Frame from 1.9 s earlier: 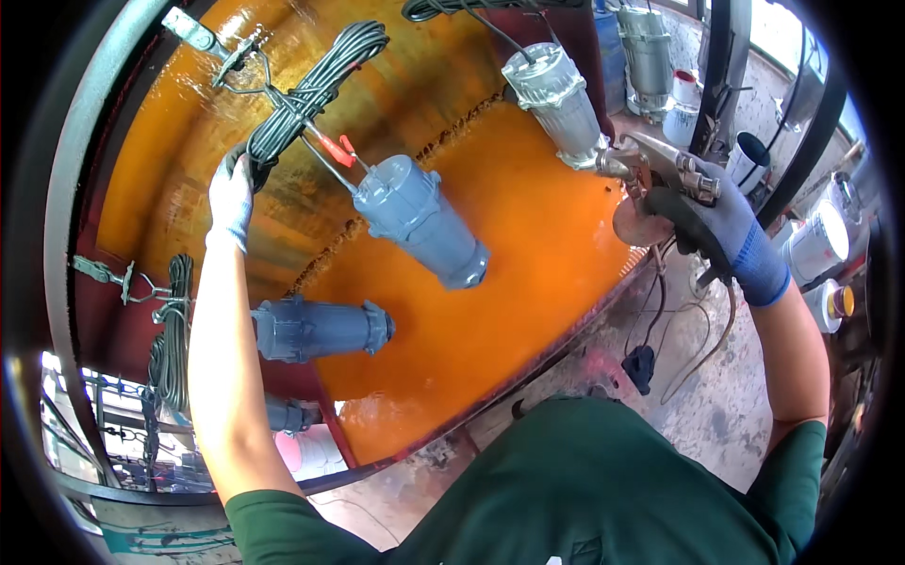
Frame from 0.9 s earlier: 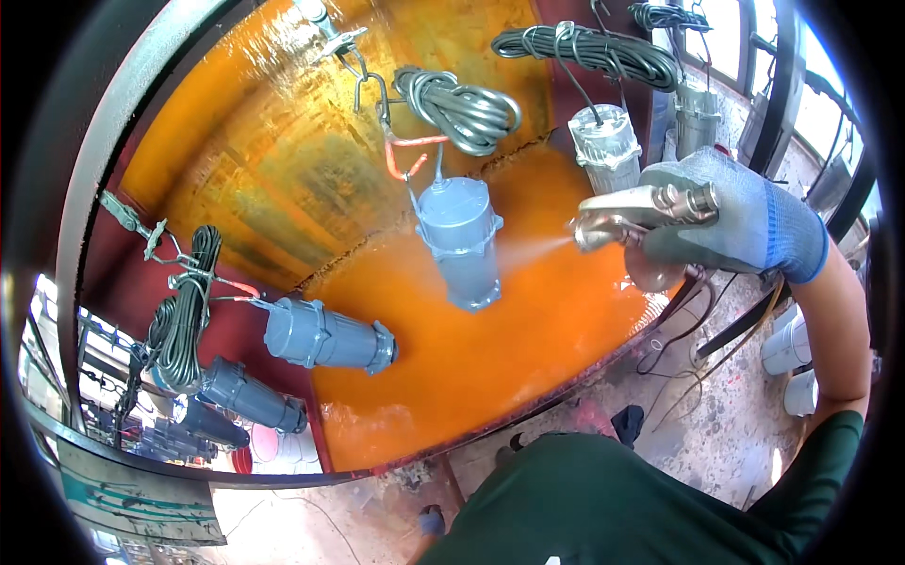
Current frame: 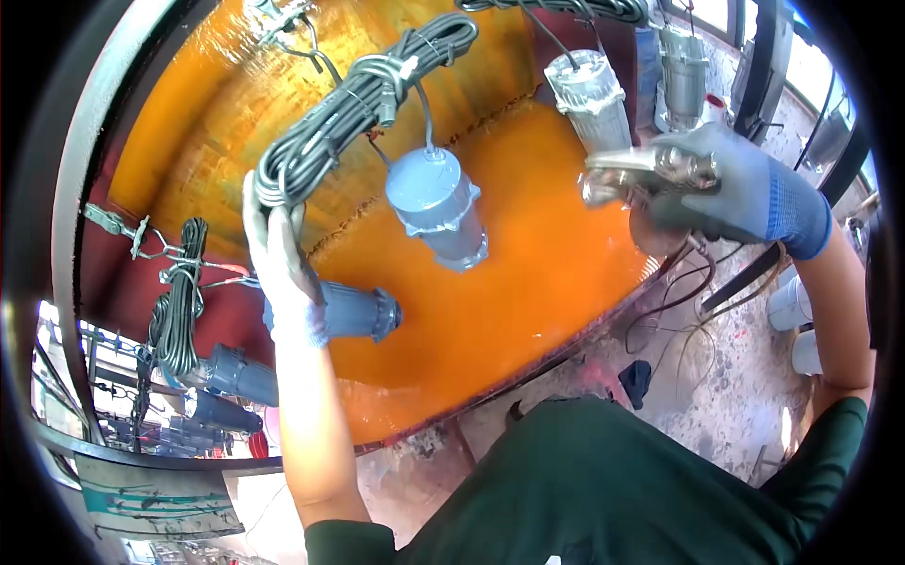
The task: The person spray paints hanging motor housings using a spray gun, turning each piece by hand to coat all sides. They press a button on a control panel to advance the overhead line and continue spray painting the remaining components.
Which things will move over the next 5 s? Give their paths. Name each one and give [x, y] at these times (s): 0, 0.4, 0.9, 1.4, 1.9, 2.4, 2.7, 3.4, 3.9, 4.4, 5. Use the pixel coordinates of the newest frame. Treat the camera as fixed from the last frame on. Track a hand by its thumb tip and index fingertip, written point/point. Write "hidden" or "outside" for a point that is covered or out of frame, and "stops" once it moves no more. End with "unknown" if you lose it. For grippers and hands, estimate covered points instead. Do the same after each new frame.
metal spray gun: [648, 175] [672, 216] [670, 239] [689, 196] [643, 252] [629, 327] [677, 260] [663, 379] [669, 367] [709, 254] [675, 245]
blue-gray motor housing with coiled cable: [437, 208] [457, 212] [445, 231] [414, 244] [414, 244] [414, 244] [414, 244] [437, 212] [461, 209] [452, 220] [430, 203]
left hand: [271, 205]/[255, 175] [271, 193]/[254, 168] [289, 201]/[268, 161] [425, 352]/[435, 343] [449, 458]/[454, 458] [465, 432]/[468, 432] [431, 373]/[428, 357] [291, 81]/[290, 75] [287, 122]/[283, 107] [272, 181]/[267, 152] [308, 186]/[301, 149]
right hand: [660, 213]/[643, 171] [675, 249]/[666, 230] [662, 266]/[657, 255] [689, 263]/[686, 234] [673, 304]/[659, 231] [644, 350]/[632, 313] [661, 297]/[660, 275] [660, 398]/[662, 381] [663, 379]/[664, 377] [705, 280]/[703, 265] [671, 291]/[677, 244]

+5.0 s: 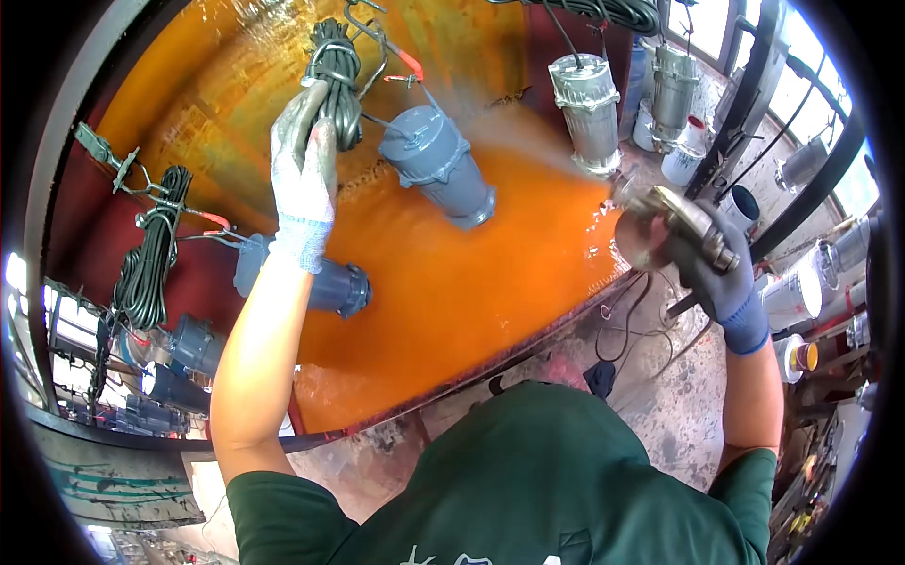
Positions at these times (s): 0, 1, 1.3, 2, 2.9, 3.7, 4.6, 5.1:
metal spray gun: [669, 218] [630, 216] [648, 246] [594, 341] hidden hidden hidden hidden
blue-gray motor housing with coiled cable: [437, 165] [434, 183] stops
left hand: [326, 124]/[324, 88] [423, 437]/[421, 437] [430, 449]/[431, 450] [437, 497]/[439, 495] [409, 526]/[414, 525] [407, 521]/[396, 513] [176, 524]/[164, 536] [159, 518]/[150, 532]
right hand: [666, 257]/[669, 218] [644, 260]/[640, 226] [651, 257]/[646, 247] [580, 348]/[581, 346] [569, 424]/[584, 404] [575, 438]/[588, 415] [507, 387]/[516, 363] [509, 393]/[518, 369]

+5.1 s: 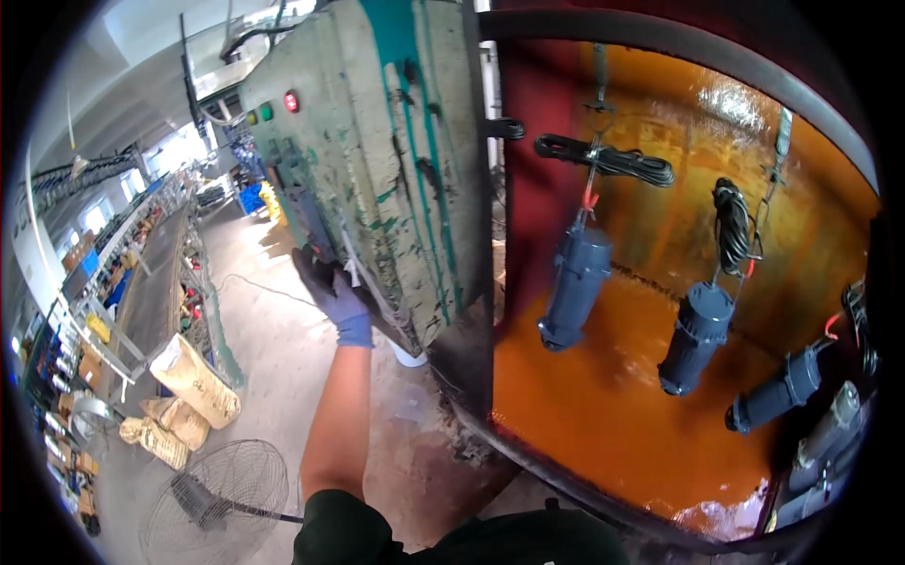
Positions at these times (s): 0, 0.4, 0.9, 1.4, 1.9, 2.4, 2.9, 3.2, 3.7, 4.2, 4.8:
silver motor housing with coiled cable: [829, 432] [829, 432] [829, 432] [829, 432] [829, 432] [833, 423] stops
left hand: [340, 264]/[299, 249] [327, 273]/[290, 255] [529, 471]/[525, 444] [535, 510]/[536, 487] [758, 480]/[772, 450] [827, 423]/[846, 388] [832, 424]/[844, 398] [838, 410]/[845, 392] [836, 414]/[841, 389] [826, 406]/[842, 388] [835, 405]/[841, 389]
right hand: [640, 533]/[652, 526] outside outside outside outside outside outside outside outside stops

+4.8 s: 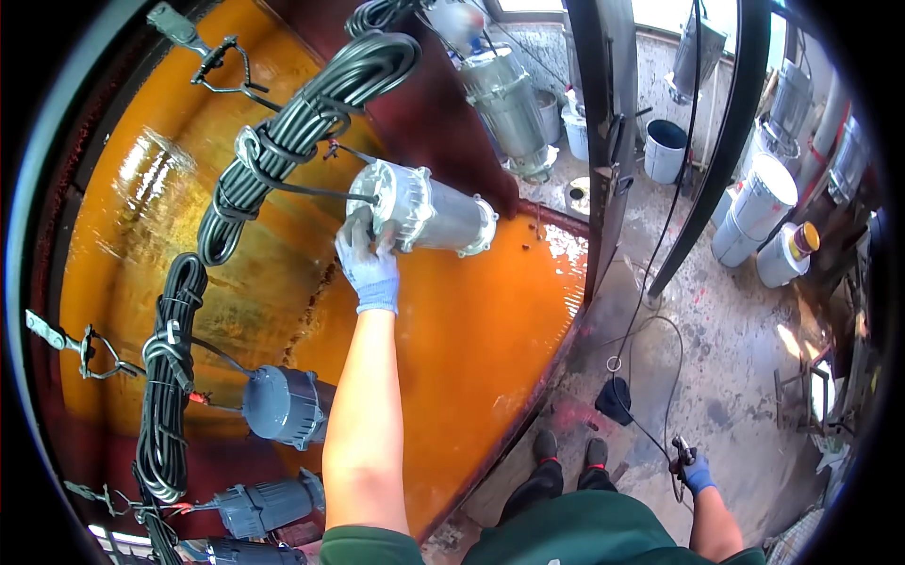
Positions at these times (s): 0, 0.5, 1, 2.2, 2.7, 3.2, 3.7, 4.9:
metal spray gun: [682, 452] [683, 454] [680, 460] [684, 457] [683, 457] [646, 391] [592, 414] [585, 384]
silver motor housing with coiled cable: [421, 209] [413, 223] [414, 220] [401, 215] [398, 217] [469, 263] [429, 269] [422, 280]
left hand: [392, 224]/[367, 209] [408, 217]/[348, 210] [387, 240]/[361, 217] [408, 218]/[343, 212] [346, 220]/[333, 216] [313, 105]/[273, 68] [297, 148]/[285, 132] [348, 65]/[325, 16]
right hand: [678, 460]/[682, 459] [675, 465]/[681, 462] [669, 474]/[680, 468] [677, 468]/[681, 467] [673, 464]/[679, 464] [644, 408]/[646, 387] [602, 421]/[604, 399] [588, 401]/[593, 392]

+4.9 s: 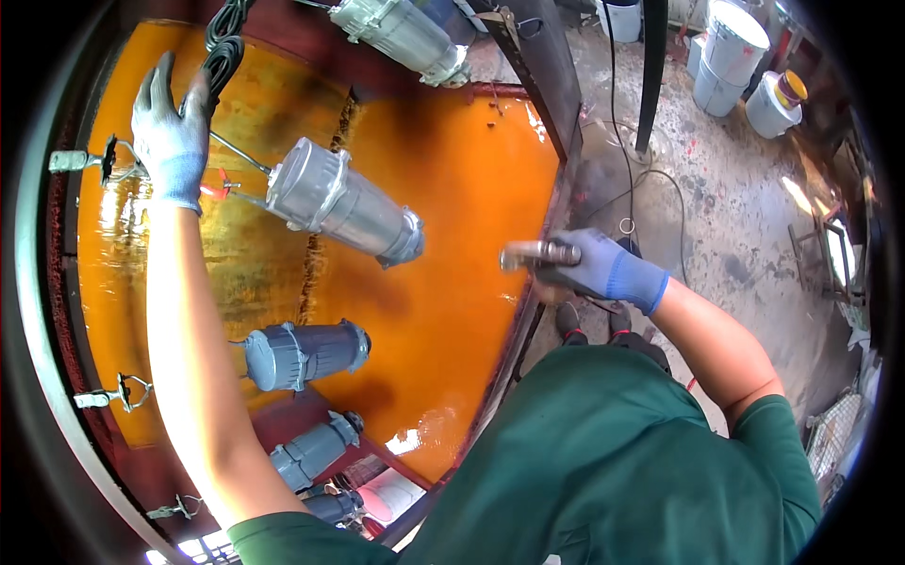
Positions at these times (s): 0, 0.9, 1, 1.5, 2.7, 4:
metal spray gun: [539, 257] [486, 205] [485, 218] [508, 176] [500, 232] [513, 245]
silver motor housing with coiled cable: [344, 203] [326, 166] [328, 167] [342, 179] [340, 179] [327, 183]
left hand: [207, 72]/[172, 51] [170, 166]/[174, 153] [169, 174]/[172, 161] [147, 231]/[136, 223] [170, 195]/[140, 174] [155, 243]/[163, 230]
right hand: [544, 274]/[552, 264] [492, 210]/[505, 200] [493, 218]/[505, 207] [509, 202]/[522, 191] [507, 238]/[513, 234] [520, 248]/[525, 245]

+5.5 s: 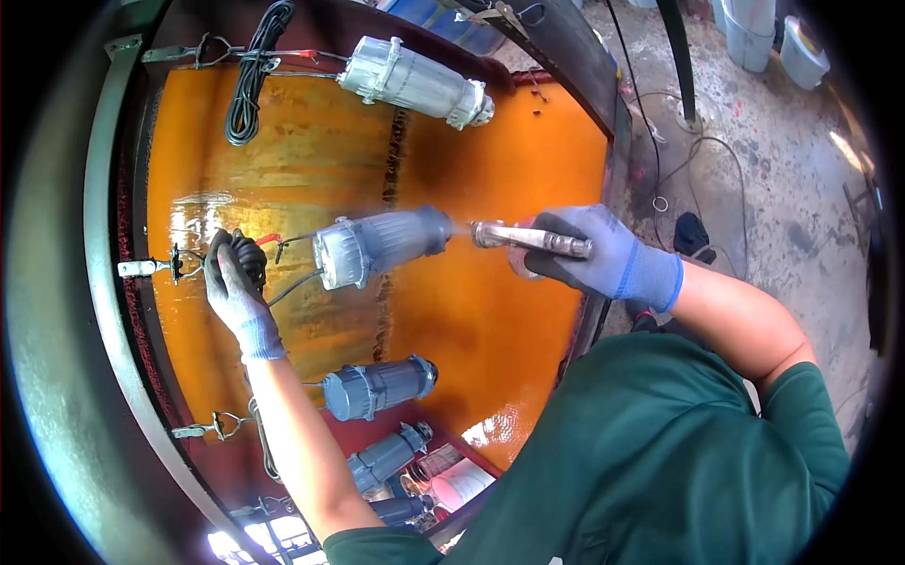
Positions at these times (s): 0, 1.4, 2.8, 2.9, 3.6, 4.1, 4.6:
metal spray gun: [529, 239] [546, 231] [547, 230] [552, 228] [558, 220] [565, 191] [570, 192]
left hand: [220, 247]/[224, 230] [224, 252]/[193, 249] [228, 334]/[225, 320] [227, 340]/[225, 327] [239, 345]/[233, 341] [226, 323]/[214, 306] [230, 324]/[227, 315]
right hand: [532, 279]/[540, 259] [554, 245]/[560, 237] [559, 249]/[557, 230] [564, 247]/[563, 229] [572, 235]/[570, 216] [581, 213]/[580, 191] [584, 202]/[585, 187]

